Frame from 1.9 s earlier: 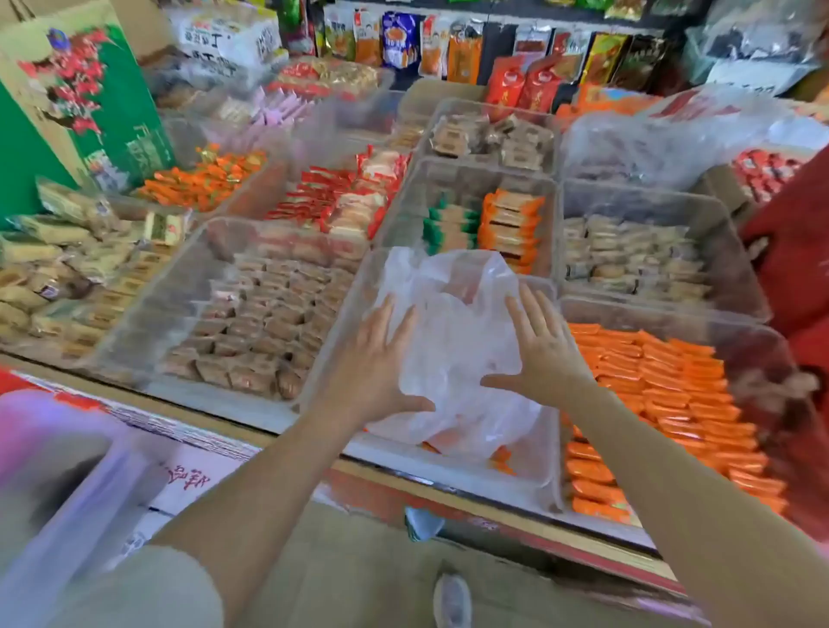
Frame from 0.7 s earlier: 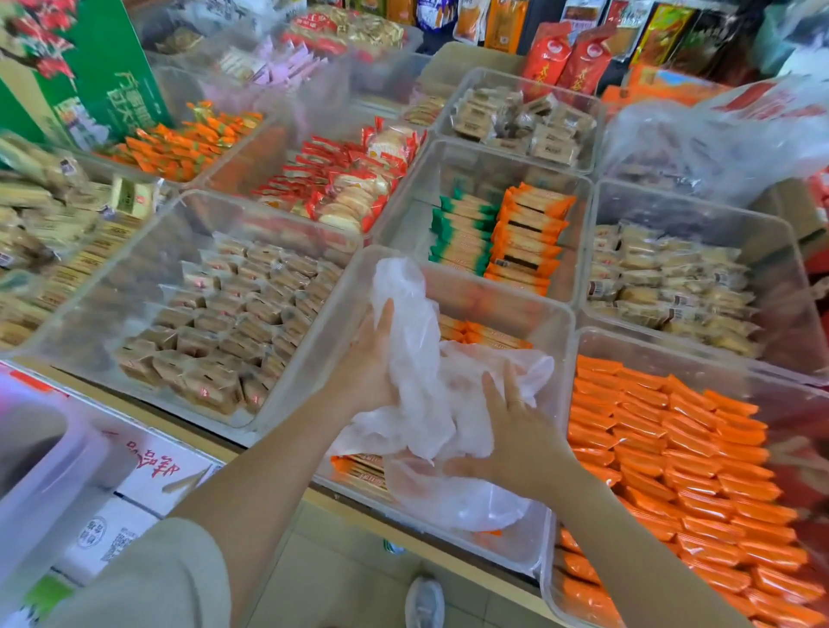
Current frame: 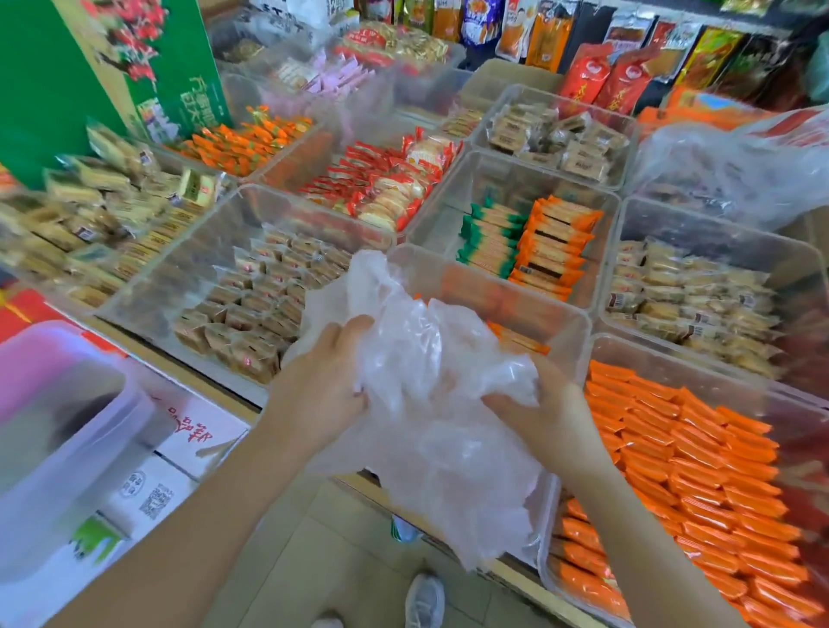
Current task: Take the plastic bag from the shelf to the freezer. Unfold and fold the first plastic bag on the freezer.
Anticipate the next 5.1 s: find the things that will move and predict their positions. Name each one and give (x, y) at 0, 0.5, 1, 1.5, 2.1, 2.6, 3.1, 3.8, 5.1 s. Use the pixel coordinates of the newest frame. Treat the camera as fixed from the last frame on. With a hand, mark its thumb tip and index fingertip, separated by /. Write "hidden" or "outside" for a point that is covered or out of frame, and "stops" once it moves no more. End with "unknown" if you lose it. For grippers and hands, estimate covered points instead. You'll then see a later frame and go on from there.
bunch of crumpled translucent plastic bags: (421, 395) (371, 412) (409, 439) (448, 567) outside hidden hidden hidden hidden
left hand: (358, 380)/(362, 312) (392, 462)/(370, 361) (391, 440)/(384, 399) outside/(489, 560) outside unknown
right hand: (481, 391)/(498, 369) (405, 538)/(415, 416) (453, 461)/(467, 459) outside/(600, 605) unknown

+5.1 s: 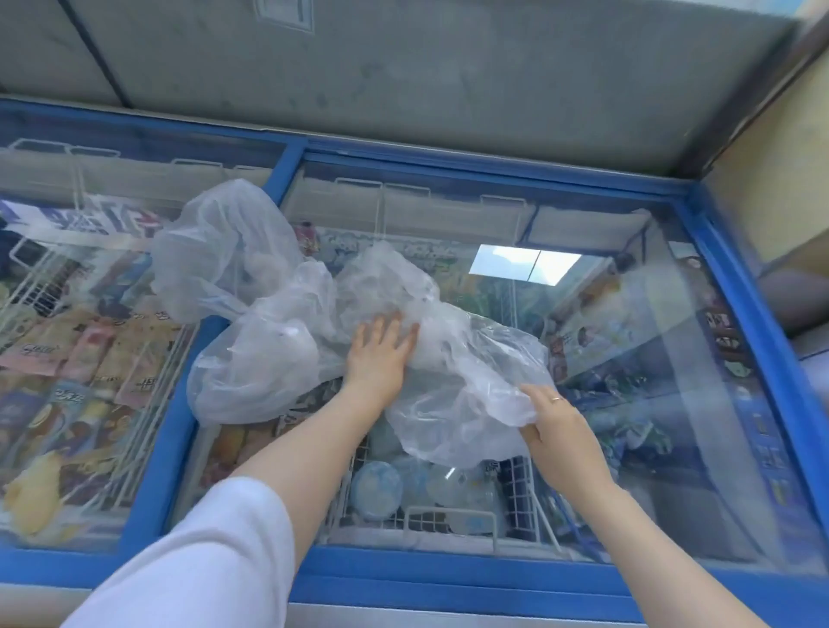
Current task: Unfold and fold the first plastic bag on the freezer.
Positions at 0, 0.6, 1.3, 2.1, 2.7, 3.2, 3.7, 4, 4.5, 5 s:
bunch of crumpled translucent plastic bags: (246, 300) (246, 300) (246, 300) (246, 300) (246, 300) (246, 300) (246, 300) (246, 300) (246, 300) (250, 262)
translucent plastic bag with handles: (466, 388) (502, 416) (496, 475) (421, 474) (441, 452) (440, 446) (413, 471) (408, 484) (411, 456) (376, 446)
crumpled clear plastic bag: (386, 291) (417, 302) (417, 302) (417, 302) (417, 302) (417, 302) (417, 302) (417, 302) (417, 302) (409, 289)
left hand: (399, 356)/(414, 316) (485, 421)/(473, 385) (473, 469)/(494, 439) (357, 369)/(336, 367) (343, 360)/(335, 349) (397, 464)/(401, 431) (321, 443)/(338, 446) (341, 473)/(344, 466) (296, 390)/(307, 414) (311, 363)/(302, 295)
right hand: (530, 419)/(514, 388) (558, 362)/(537, 373) (554, 410)/(539, 387) (528, 399)/(534, 413) (543, 358)/(557, 338) (485, 344)/(476, 358) (456, 355)/(453, 361) (461, 382)/(449, 376) (473, 360)/(481, 373) (426, 352)/(434, 304)

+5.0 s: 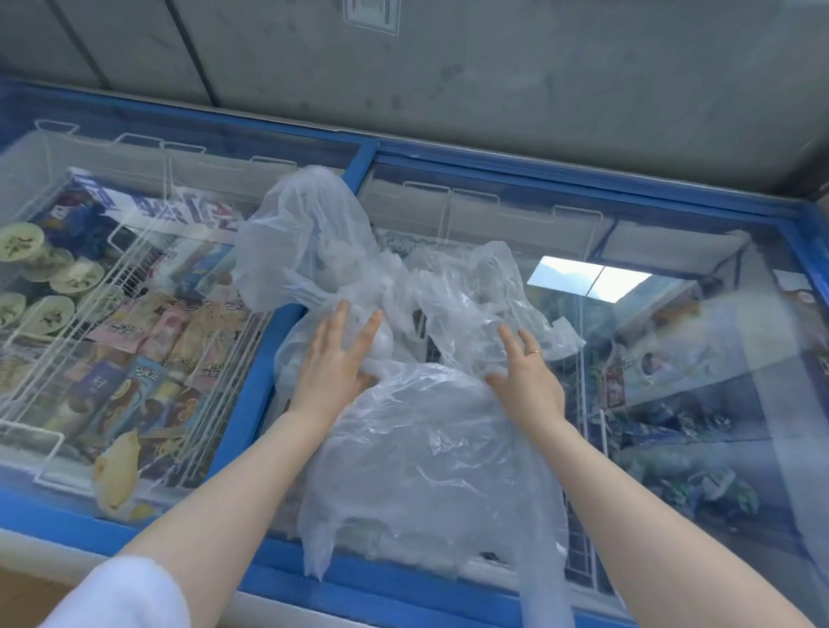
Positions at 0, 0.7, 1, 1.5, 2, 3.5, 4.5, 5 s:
bunch of crumpled translucent plastic bags: (324, 265) (339, 247) stops
translucent plastic bag with handles: (434, 466) (488, 486) (521, 512) (529, 607) (510, 563) (554, 510) (494, 515) (526, 491)
crumpled clear plastic bag: (479, 304) (491, 272) stops
left hand: (373, 372)/(371, 303) (478, 397)/(459, 386) (463, 437)/(462, 438) (517, 441)/(512, 454) (456, 454)/(430, 480) (465, 415)/(459, 420) (414, 363)/(406, 374) (513, 399)/(516, 371)
right hand: (491, 372)/(503, 322) (547, 333)/(549, 339) (573, 351)/(577, 355) (520, 419)/(519, 425) (532, 350)/(552, 376) (659, 398)/(676, 355) (577, 454)/(574, 419) (688, 384)/(678, 381)

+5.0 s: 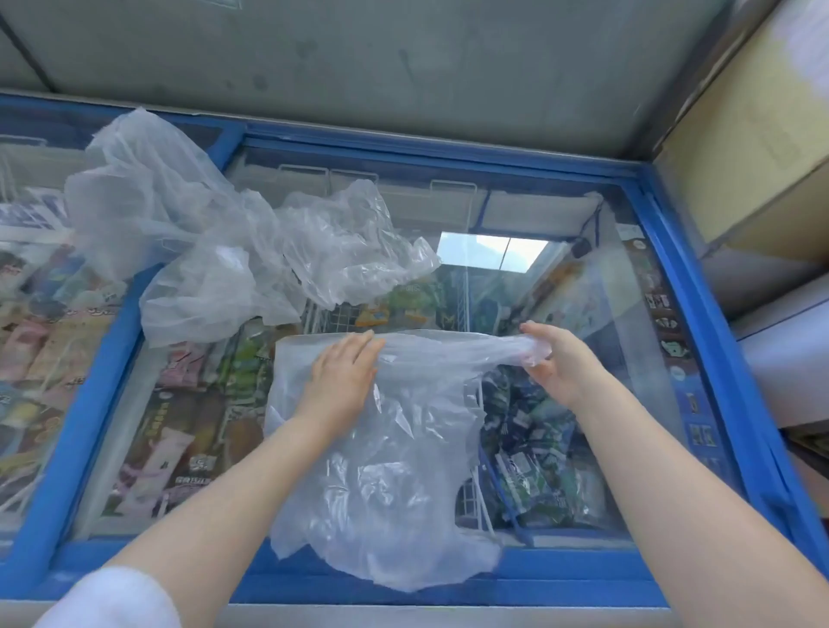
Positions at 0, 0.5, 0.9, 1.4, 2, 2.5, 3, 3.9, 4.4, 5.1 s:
translucent plastic bag with handles: (389, 447) (412, 448) (429, 446) (417, 389) (410, 393) (383, 418) (366, 449) (356, 459) (360, 463) (363, 473)
left hand: (373, 363)/(378, 336) (404, 363)/(388, 348) (370, 364)/(348, 375) (342, 359)/(320, 333) (351, 468)/(352, 431) (260, 499)/(269, 462) (225, 515)/(224, 512) (333, 567)/(309, 460) (319, 407)/(306, 354) (304, 376)/(286, 362)
right hand: (523, 326)/(519, 326) (497, 346)/(492, 345) (496, 330)/(493, 339) (467, 337)/(470, 310) (498, 445)/(490, 412) (527, 438)/(512, 433) (520, 499)/(522, 497) (440, 530)/(469, 469) (315, 404)/(325, 355) (405, 358)/(410, 342)

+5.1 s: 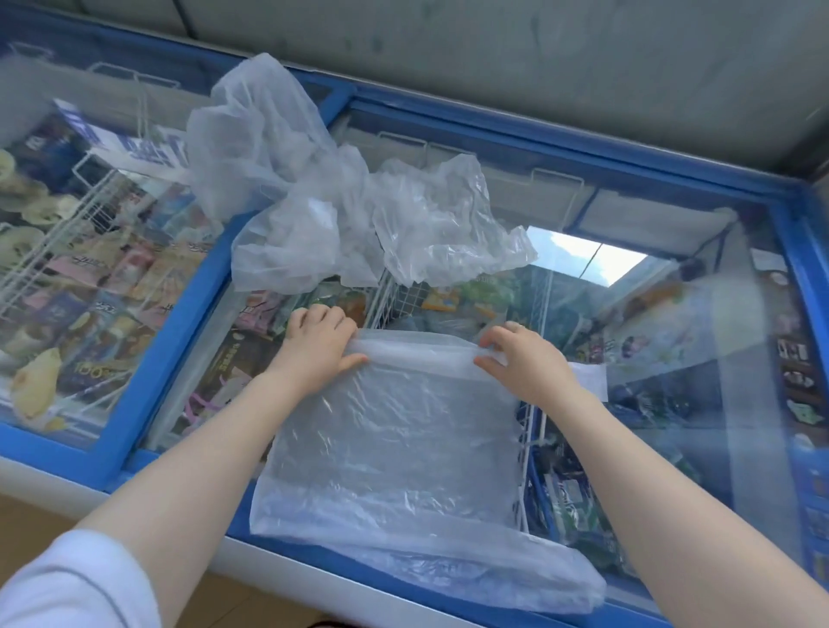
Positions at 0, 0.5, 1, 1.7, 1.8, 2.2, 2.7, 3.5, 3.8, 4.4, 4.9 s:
translucent plastic bag with handles: (408, 460) (383, 450) (399, 435) (427, 426) (428, 425) (433, 421) (428, 410) (437, 449) (437, 459) (437, 453) (445, 475)
left hand: (368, 347)/(353, 330) (317, 338)/(298, 344) (321, 321)/(322, 315) (395, 356)/(400, 346) (397, 367)/(396, 340) (400, 376)/(385, 313) (402, 521)/(410, 491) (522, 508)/(504, 511) (509, 528)/(493, 506) (514, 470)/(523, 474) (536, 500)/(530, 468)
right hand: (474, 352)/(481, 337) (537, 385)/(557, 407) (599, 346)/(609, 365) (454, 349)/(453, 324) (422, 374)/(428, 345) (520, 348)/(540, 316) (587, 513)/(580, 463) (598, 529)/(597, 518) (636, 536)/(601, 516) (579, 534)/(573, 523) (589, 495)/(585, 474)

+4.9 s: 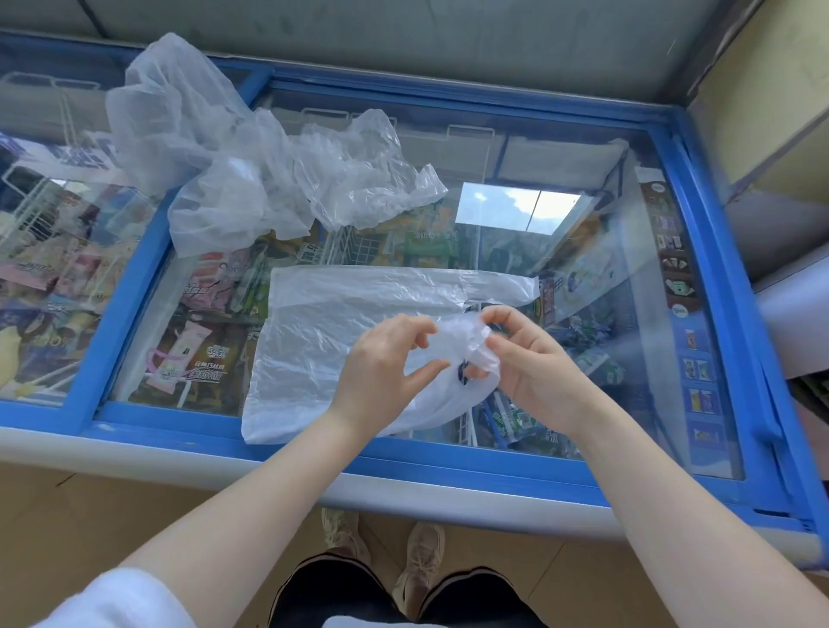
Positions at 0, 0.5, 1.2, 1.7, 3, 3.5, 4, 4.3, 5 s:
translucent plastic bag with handles: (363, 347) (383, 341) (389, 333) (399, 327) (394, 334) (400, 340) (399, 336) (405, 356) (428, 351)
left hand: (441, 357)/(431, 331) (389, 435)/(394, 387) (337, 420)/(396, 401) (363, 390)/(358, 400) (380, 342)/(361, 292) (354, 433)/(331, 344) (328, 458)/(348, 417) (475, 418)/(464, 399) (383, 280)/(372, 287)
right hand: (475, 340)/(472, 326) (571, 355)/(563, 332) (594, 393)/(568, 376) (383, 399)/(388, 359) (422, 304)/(439, 263) (484, 368)/(501, 342) (491, 411)/(472, 410) (509, 376)/(489, 359) (495, 306)/(480, 298)

